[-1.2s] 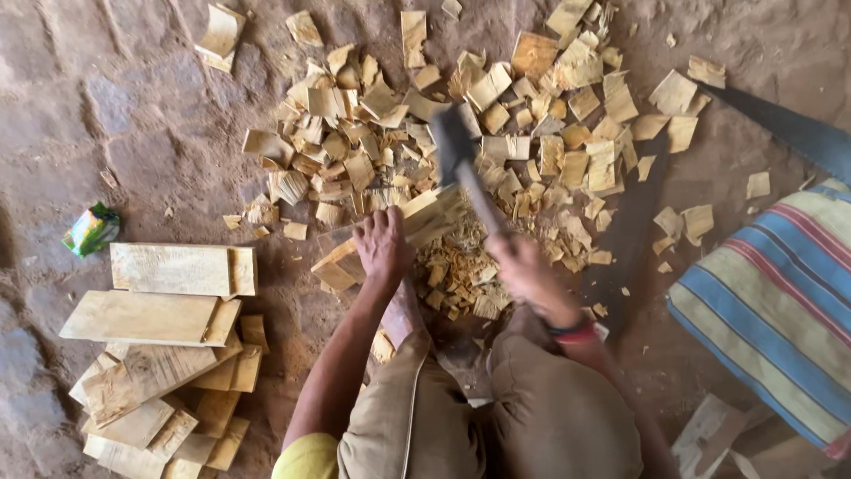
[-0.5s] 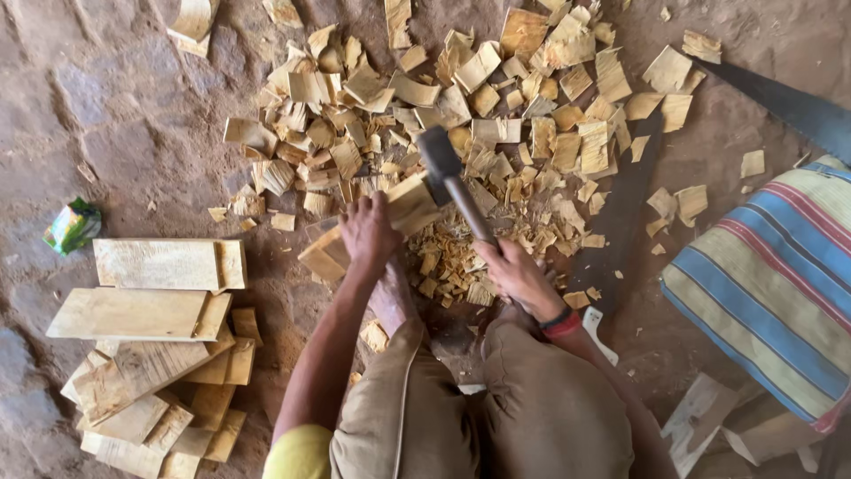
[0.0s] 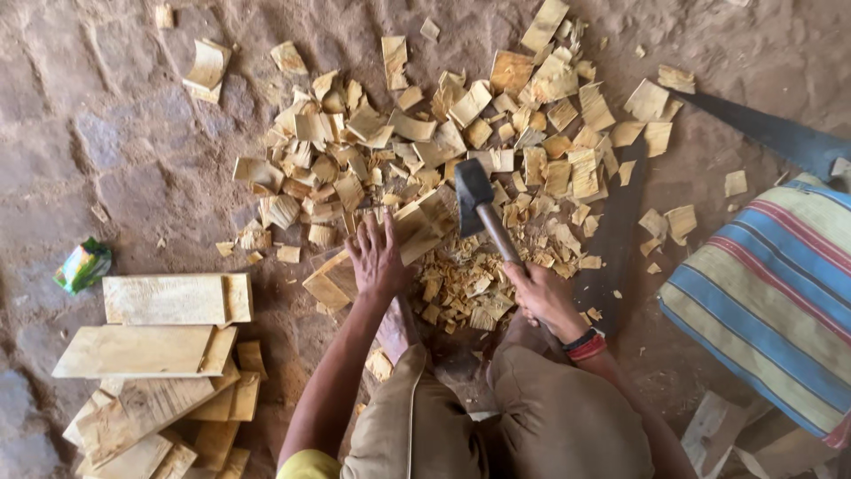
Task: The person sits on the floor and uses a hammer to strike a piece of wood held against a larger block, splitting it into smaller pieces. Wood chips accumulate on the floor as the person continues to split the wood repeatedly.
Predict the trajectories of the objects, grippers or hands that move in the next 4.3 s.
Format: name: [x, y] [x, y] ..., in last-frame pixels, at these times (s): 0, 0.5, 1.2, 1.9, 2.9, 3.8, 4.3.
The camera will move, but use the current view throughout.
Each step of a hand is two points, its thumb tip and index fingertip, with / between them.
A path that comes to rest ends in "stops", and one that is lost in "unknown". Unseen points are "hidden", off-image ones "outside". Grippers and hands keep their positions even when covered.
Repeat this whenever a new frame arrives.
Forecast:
short notched wooden plank: [384, 249] [366, 216] [368, 207] [378, 238] [309, 173] [376, 250] [381, 258]
left hand: [406, 271]/[385, 214] [384, 218]/[380, 206] [385, 204]/[377, 196] [384, 222]/[384, 218] [318, 155]/[313, 148] [395, 258]/[394, 231] [404, 262]/[399, 232]
right hand: [509, 268]/[508, 283] [509, 265]/[515, 281] [502, 244]/[519, 252] [505, 242]/[523, 241] [507, 251]/[523, 246] [500, 259]/[517, 256] [500, 260]/[517, 257]

